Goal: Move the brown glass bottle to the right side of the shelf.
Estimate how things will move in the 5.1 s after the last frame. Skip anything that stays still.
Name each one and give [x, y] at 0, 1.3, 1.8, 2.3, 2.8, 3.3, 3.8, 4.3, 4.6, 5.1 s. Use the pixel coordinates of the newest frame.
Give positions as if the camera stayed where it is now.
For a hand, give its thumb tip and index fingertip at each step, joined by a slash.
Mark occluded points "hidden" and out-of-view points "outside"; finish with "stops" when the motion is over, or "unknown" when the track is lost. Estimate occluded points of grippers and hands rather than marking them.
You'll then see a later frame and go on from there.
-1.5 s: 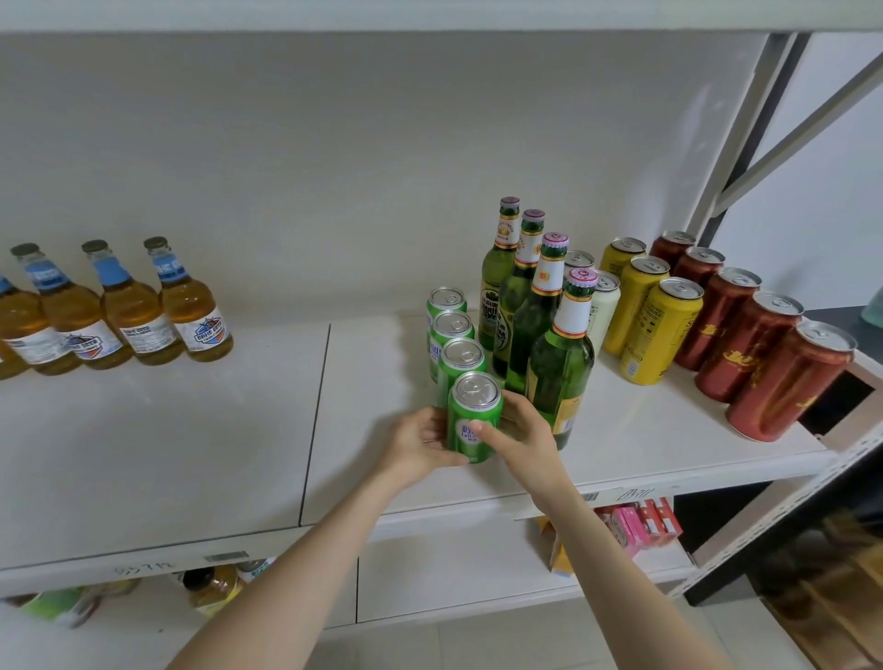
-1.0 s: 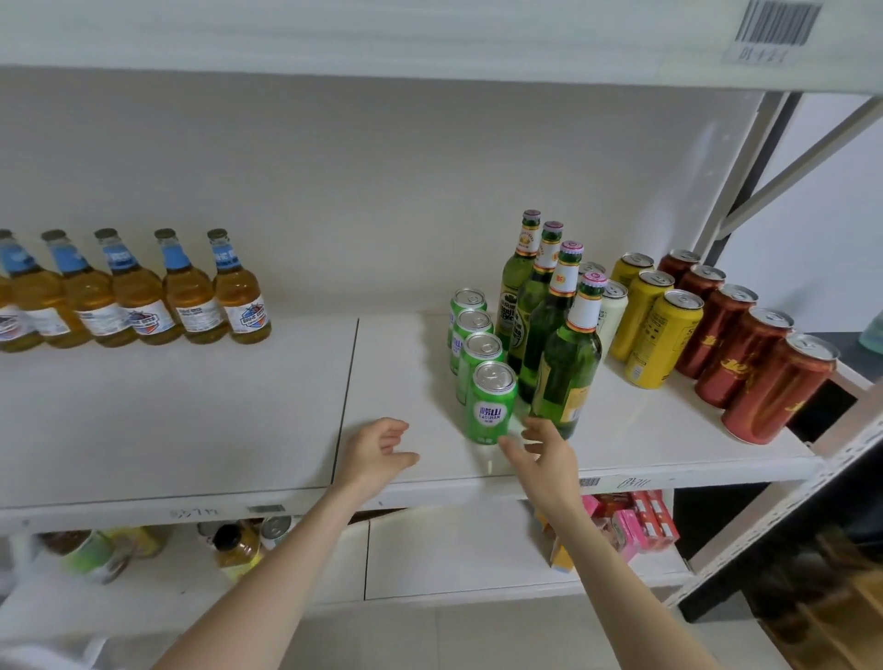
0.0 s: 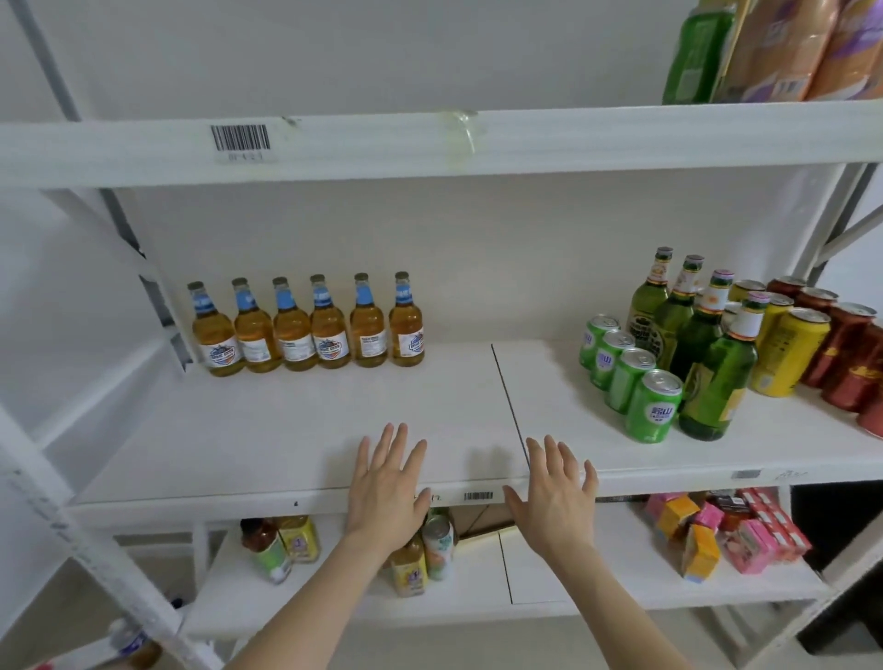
brown glass bottle with blue neck label: [406, 329] [406, 329] [407, 327] [411, 334] [408, 366] [421, 391] [522, 419] [592, 402] [580, 369] [565, 346]
brown glass bottle with blue neck label: [367, 329] [367, 329] [372, 329] [376, 336] [343, 367] [347, 394] [439, 419] [522, 398] [523, 368] [519, 349]
left hand: [430, 478]/[422, 427] [361, 360]/[346, 326] [384, 345]/[363, 329] [389, 353]/[370, 336] [359, 385]/[351, 366] [361, 415]/[356, 393] [458, 445]/[445, 416] [539, 424]/[521, 394] [537, 393]/[521, 367] [530, 374]/[514, 347]
right hand: [505, 482]/[532, 440] [395, 355]/[421, 328] [397, 334]/[421, 316] [401, 342]/[418, 326] [403, 361]/[415, 354] [415, 379]/[433, 378] [514, 405]/[529, 397] [583, 394]/[594, 383] [569, 367]/[578, 355] [553, 347]/[567, 335]

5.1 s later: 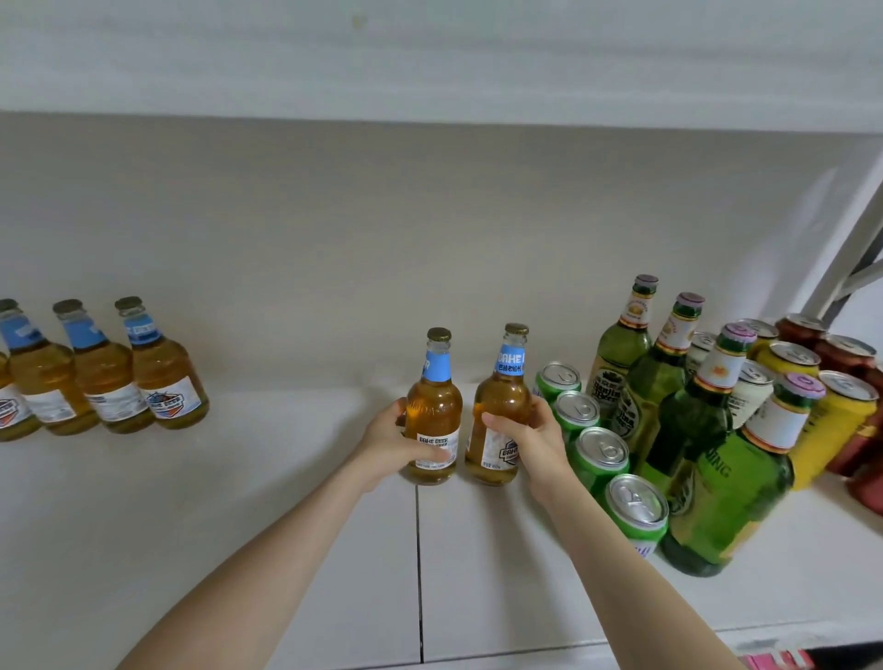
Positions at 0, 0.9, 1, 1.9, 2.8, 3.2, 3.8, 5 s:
brown glass bottle with blue neck label: [499, 417] [496, 398] [497, 400] [497, 387] [494, 394] stops
brown glass bottle with blue neck label: [433, 419] [440, 399] [440, 400] [446, 386] stops
left hand: [448, 455]/[431, 410] [442, 449]/[419, 401] [438, 448]/[419, 408] [447, 431]/[428, 396] [371, 473]/[358, 429] [325, 533]/[314, 476] outside/[127, 632] [6, 492]/outside
right hand: [481, 419]/[505, 395] [480, 427]/[512, 392] [484, 426]/[509, 397] [485, 412]/[506, 389] [470, 472]/[508, 431] [449, 538]/[485, 475] outside/[332, 610] [101, 496]/[166, 437]

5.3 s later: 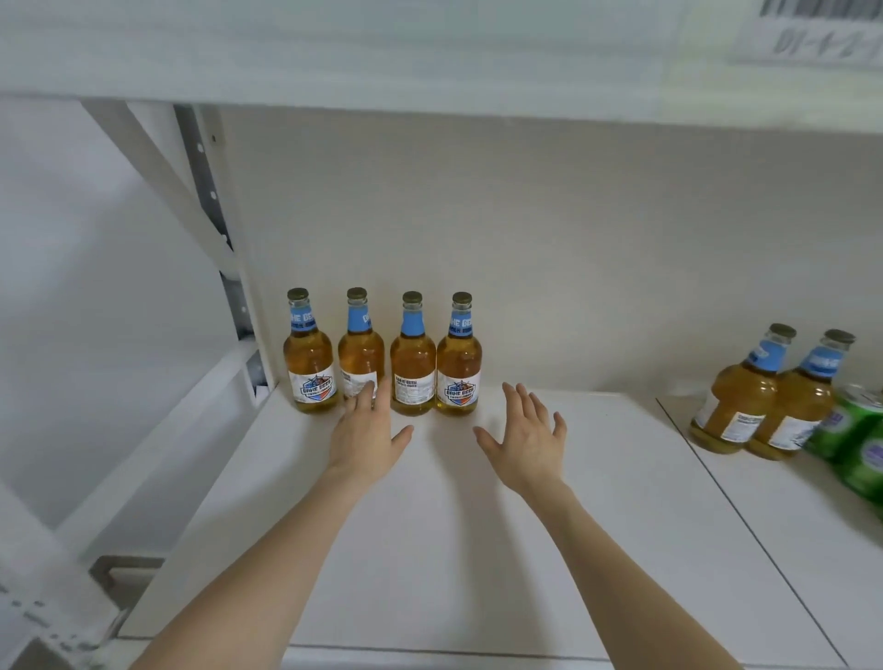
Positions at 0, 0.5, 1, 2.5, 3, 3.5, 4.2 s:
brown glass bottle with blue neck label: [458, 363] [460, 363] [468, 373] [459, 559] outside outside outside
brown glass bottle with blue neck label: [413, 365] [414, 361] [417, 369] [294, 557] [399, 642] outside outside
left hand: [412, 420]/[382, 370] [428, 392]/[389, 353] [435, 397]/[401, 366] [323, 605]/[318, 540] outside/[419, 619] outside outside/[855, 560]
right hand: [479, 422]/[510, 381] [449, 378]/[472, 346] [455, 383]/[473, 358] [446, 540]/[459, 522] [592, 643]/[595, 612] outside outside

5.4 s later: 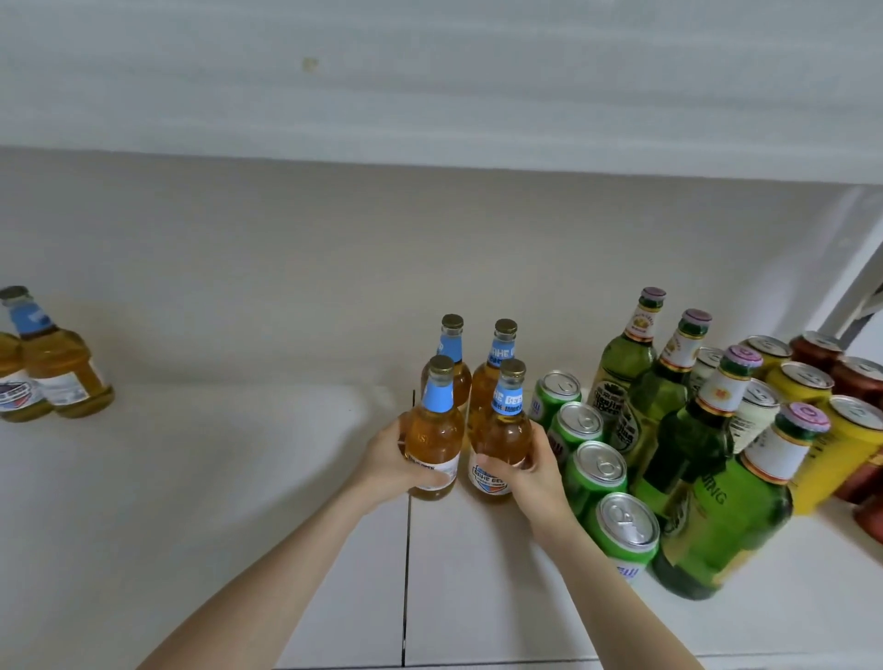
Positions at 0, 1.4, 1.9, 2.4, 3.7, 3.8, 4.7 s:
left hand: [453, 483]/[434, 422] [453, 472]/[425, 430] [430, 475]/[417, 436] [387, 516]/[373, 470] outside/[70, 607] outside/[37, 607] outside
right hand: [474, 462]/[503, 419] [493, 462]/[518, 429] [489, 473]/[521, 443] [475, 543]/[516, 491] outside/[269, 606] outside/[232, 600] [28, 505]/[98, 453]

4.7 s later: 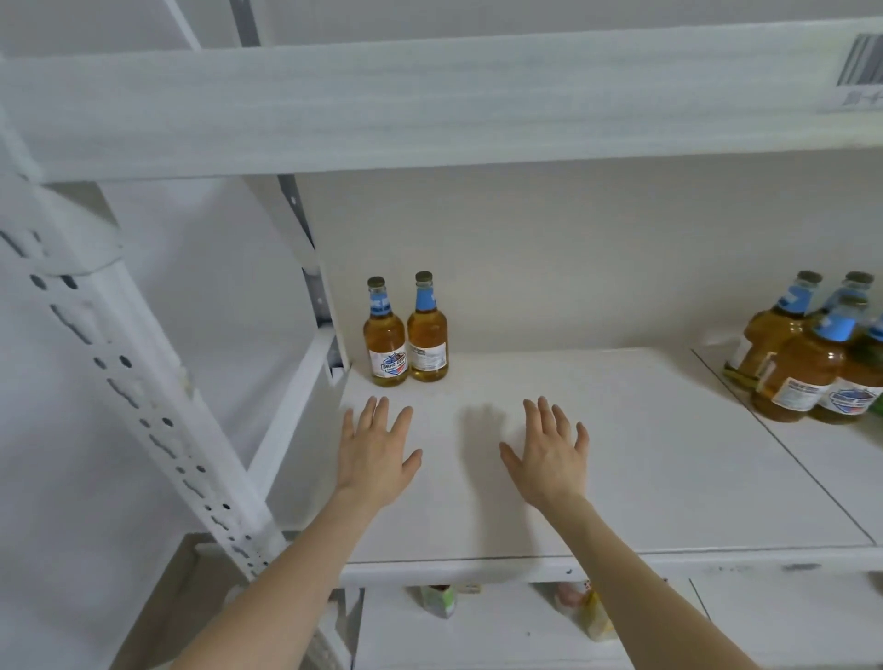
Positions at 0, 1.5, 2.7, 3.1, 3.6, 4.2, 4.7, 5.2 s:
brown glass bottle with blue neck label: [428, 336] [431, 343] [454, 438] [500, 503] [720, 605] outside outside outside
brown glass bottle with blue neck label: [385, 341] [385, 351] [353, 471] [376, 511] [509, 603] [742, 556] outside outside
left hand: [418, 443]/[405, 400] [402, 368]/[379, 345] [381, 484]/[365, 459] [406, 525]/[387, 490] [548, 618]/[504, 568] [781, 575]/[715, 530] outside/[849, 472] outside
right hand: [503, 437]/[532, 398] [418, 358]/[436, 333] [436, 437]/[454, 414] [479, 495]/[500, 464] [691, 595]/[693, 553] outside/[882, 541] outside outside

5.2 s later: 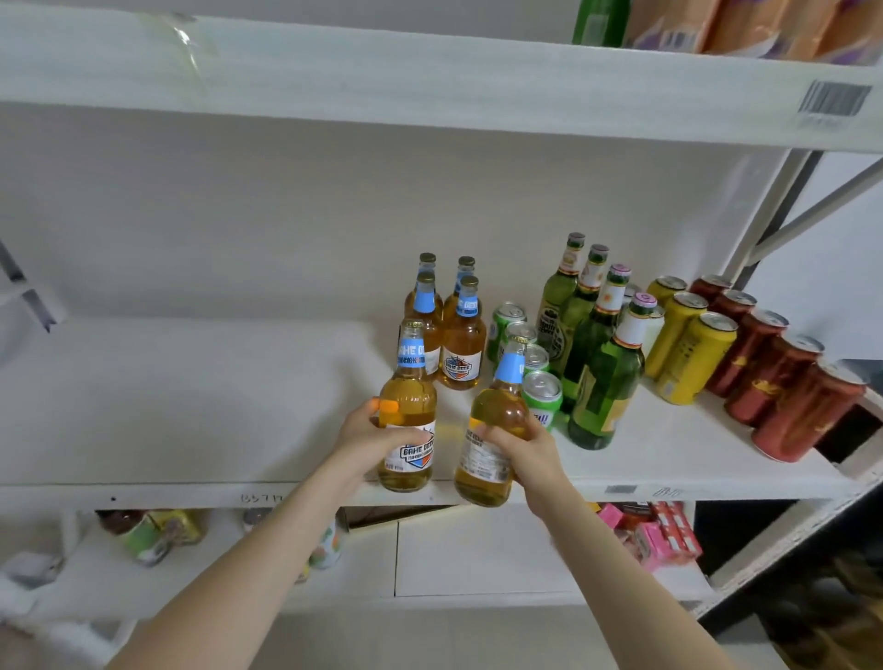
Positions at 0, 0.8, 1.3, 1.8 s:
brown glass bottle with blue neck label: [494, 434] [470, 376] stops
brown glass bottle with blue neck label: [407, 420] [414, 375] stops
left hand: [430, 435]/[407, 408] [429, 400]/[412, 364] [417, 426]/[397, 385] [421, 416]/[403, 384]
right hand: [474, 432]/[491, 411] [448, 392]/[474, 359] [446, 406]/[480, 376] [451, 398]/[476, 375]

